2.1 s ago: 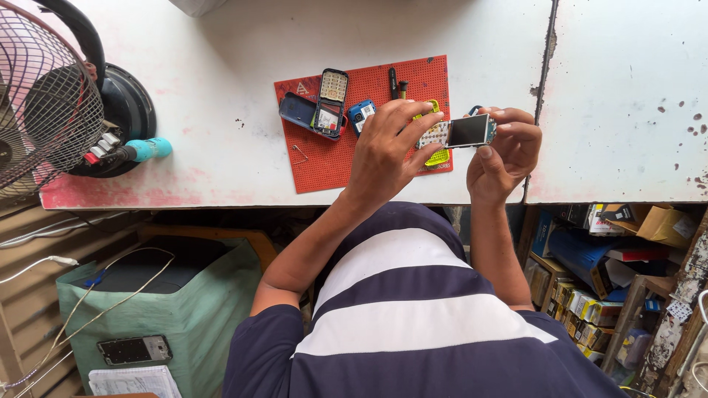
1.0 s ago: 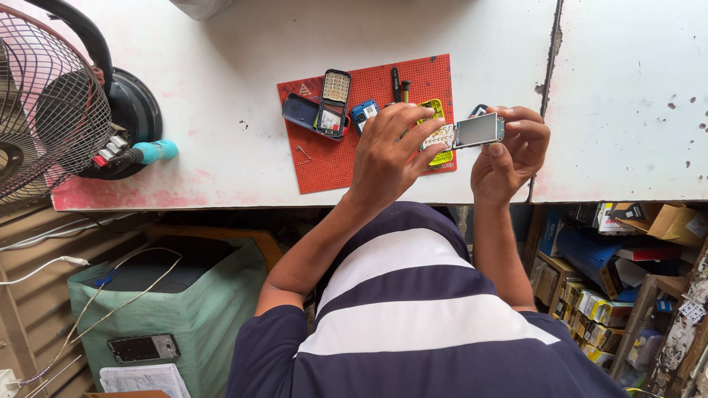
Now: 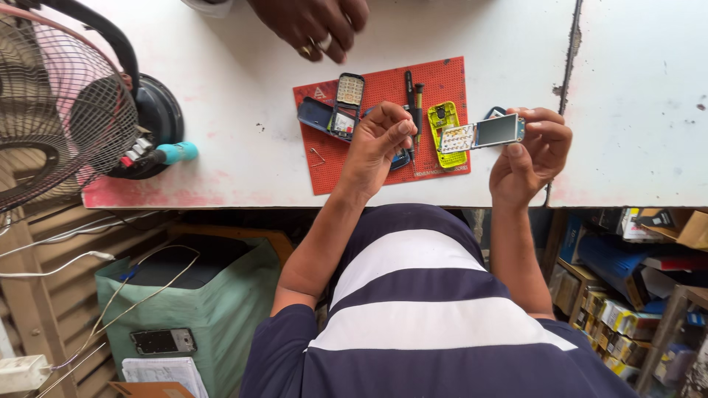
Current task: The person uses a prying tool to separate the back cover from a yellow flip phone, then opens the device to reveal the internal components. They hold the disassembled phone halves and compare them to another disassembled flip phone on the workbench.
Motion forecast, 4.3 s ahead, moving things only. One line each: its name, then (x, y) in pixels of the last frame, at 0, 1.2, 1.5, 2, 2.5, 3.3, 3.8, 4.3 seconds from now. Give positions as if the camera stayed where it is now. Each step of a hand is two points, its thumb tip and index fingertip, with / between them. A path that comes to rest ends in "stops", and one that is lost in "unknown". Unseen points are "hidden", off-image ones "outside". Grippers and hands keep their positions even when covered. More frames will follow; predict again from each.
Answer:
phone circuit board with screen and keypad contacts: (481, 134) (493, 128) (490, 130) (490, 133) (494, 132) (498, 128) stops
left hand: (411, 126)/(406, 124) (438, 157)/(435, 128) (442, 149)/(454, 118) (435, 151)/(469, 123) (426, 146)/(452, 123) (419, 148)/(410, 148) (452, 211)/(446, 204) (451, 206)/(447, 199)
right hand: (512, 144)/(535, 130) (520, 144)/(548, 132) (513, 148)/(545, 137) (512, 149)/(543, 139) (516, 149)/(548, 140) (520, 146)/(552, 134) stops

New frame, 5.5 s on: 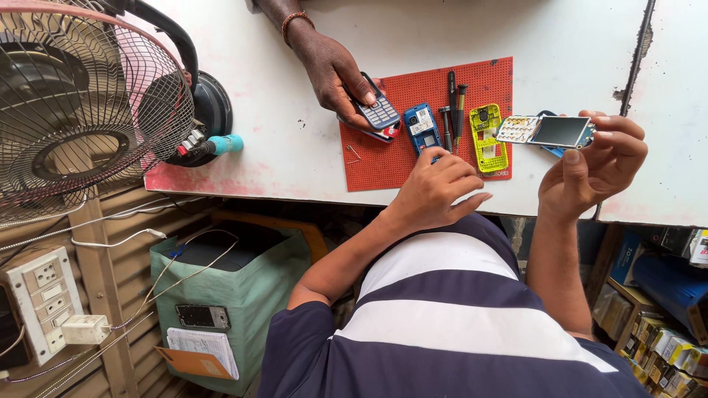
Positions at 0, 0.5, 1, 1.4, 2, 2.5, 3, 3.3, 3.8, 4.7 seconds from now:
phone circuit board with screen and keypad contacts: (544, 130) (543, 131) (563, 128) stops
left hand: (487, 199)/(480, 188) (493, 197)/(481, 175) (516, 172)/(517, 117) (527, 168)/(533, 124) (527, 169)/(531, 122) (461, 133)/(484, 118) (484, 158)/(489, 167) (486, 181)/(474, 161) (495, 161)/(469, 108) (487, 206)/(468, 159)
right hand: (568, 146)/(606, 140) (568, 148)/(607, 142) (584, 150)/(624, 139) (587, 151)/(624, 144) (584, 152)/(623, 145) (585, 151)/(622, 144) (588, 147)/(626, 140) stops

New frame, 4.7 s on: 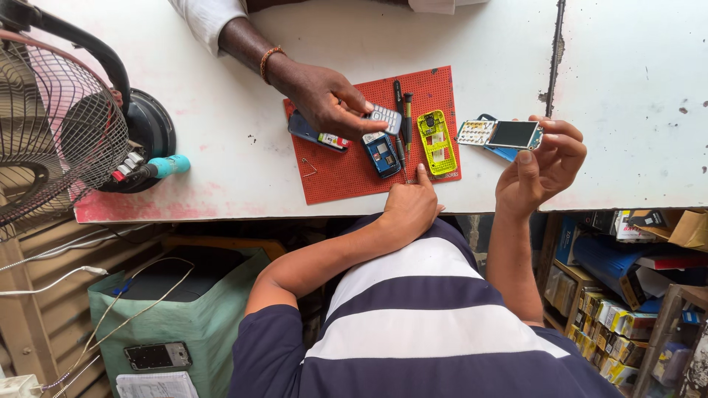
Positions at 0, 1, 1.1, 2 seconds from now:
phone circuit board with screen and keypad contacts: (499, 134) (490, 134) (490, 134) (482, 131)
right hand: (522, 149)/(551, 142) (514, 148)/(541, 140) (514, 148)/(543, 140) (503, 146)/(531, 138)

